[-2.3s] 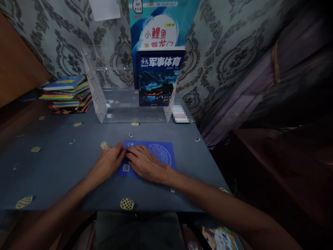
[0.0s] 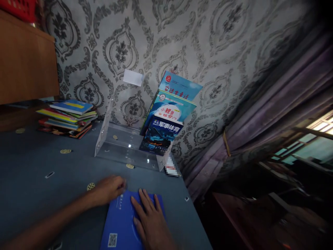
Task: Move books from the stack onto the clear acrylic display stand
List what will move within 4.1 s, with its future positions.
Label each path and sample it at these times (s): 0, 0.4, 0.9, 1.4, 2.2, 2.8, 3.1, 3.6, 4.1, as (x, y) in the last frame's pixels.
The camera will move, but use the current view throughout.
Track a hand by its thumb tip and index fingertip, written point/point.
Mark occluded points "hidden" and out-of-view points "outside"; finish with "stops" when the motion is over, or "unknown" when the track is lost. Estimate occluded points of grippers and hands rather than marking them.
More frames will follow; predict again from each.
dark blue notice booklet: (133, 222) (137, 225) (136, 217) (136, 217) (136, 217) (136, 222) (135, 231) (130, 224) (138, 205)
left hand: (123, 190)/(122, 193) (122, 185)/(121, 189) (145, 143)/(148, 131) (147, 139)/(151, 127) (141, 152)/(147, 151) (132, 196)/(130, 196) (134, 199)/(132, 196) (134, 203)/(126, 200) (133, 191)/(124, 188)
right hand: (132, 219)/(128, 197) outside/(94, 227) (174, 146)/(177, 139) (174, 136)/(176, 131) (162, 172)/(162, 161) outside/(109, 237) outside/(130, 230) (156, 211)/(155, 194) (163, 200)/(167, 187)

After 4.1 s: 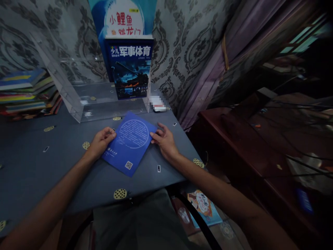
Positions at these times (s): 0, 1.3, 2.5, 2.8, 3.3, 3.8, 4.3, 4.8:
dark blue notice booklet: (130, 142) (123, 115) (120, 139) (121, 132) (137, 117) (127, 75) (127, 46) (129, 56)
left hand: (119, 135)/(113, 136) (110, 126)/(114, 127) (108, 126)/(105, 121) (105, 123)/(104, 120) (116, 132)/(114, 139) (112, 96)/(108, 105) (107, 74)/(109, 80) (112, 77)/(113, 80)
right hand: (149, 132)/(155, 122) (139, 134)/(142, 139) (135, 134)/(135, 130) (129, 142)/(133, 143) (142, 126)/(144, 129) (138, 88)/(141, 91) (144, 64)/(147, 67) (148, 67)/(147, 69)

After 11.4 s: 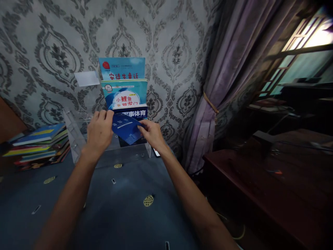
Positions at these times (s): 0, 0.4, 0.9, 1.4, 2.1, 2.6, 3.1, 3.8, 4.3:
dark blue notice booklet: (125, 128) (125, 120) (130, 127) stops
left hand: (108, 122)/(115, 114) (108, 124)/(104, 116) (115, 130)/(113, 123) (118, 133)/(115, 126) (118, 134)/(115, 126) (116, 134)/(114, 125) (99, 141)/(101, 134) (54, 137)/(46, 138) (49, 137)/(48, 139)
right hand: (139, 126)/(137, 126) (140, 123)/(140, 125) (144, 130)/(145, 131) (147, 127)/(145, 122) (147, 128)/(145, 123) (150, 125)/(148, 124) (151, 122)/(151, 122) (112, 198)/(113, 203) (114, 194)/(113, 200)

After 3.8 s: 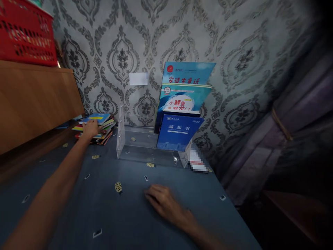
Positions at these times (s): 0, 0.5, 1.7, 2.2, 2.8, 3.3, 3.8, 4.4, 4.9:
light blue book with yellow patch: (96, 119) (97, 120) (92, 131) (87, 147) (101, 174) (114, 184) (133, 195) (166, 213) (170, 212)
left hand: (105, 124)/(99, 124) (101, 124)/(99, 125) (92, 144)/(95, 133) (90, 157)/(93, 148) (113, 189)/(112, 179) (103, 169)/(103, 164) (120, 185)/(116, 181) (151, 196)/(145, 194) (166, 204)/(167, 195)
right hand: (146, 196)/(145, 200) (148, 193)/(145, 198) (148, 193)/(145, 197) (148, 193)/(145, 197) (147, 193)/(144, 197) (148, 191)/(144, 193) (162, 179)/(158, 178) (183, 183)/(178, 183) (173, 203)/(164, 195)

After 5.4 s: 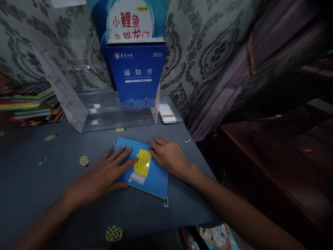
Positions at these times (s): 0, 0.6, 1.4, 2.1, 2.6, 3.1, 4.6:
light blue book with yellow patch: (140, 166) (135, 165) (135, 163) (135, 165) (132, 166) (128, 169) (132, 169)
left hand: (128, 184)/(137, 160) (127, 161)/(129, 155) (127, 161)/(128, 153) (126, 160)/(128, 152) (129, 170)/(129, 151) (157, 166)/(150, 155) (128, 205)/(146, 169)
right hand: (150, 149)/(151, 150) (137, 155)/(127, 149) (142, 161)/(141, 142) (128, 202)/(119, 201) (155, 135)/(151, 132) (159, 131)/(155, 135) (160, 135)/(162, 145)

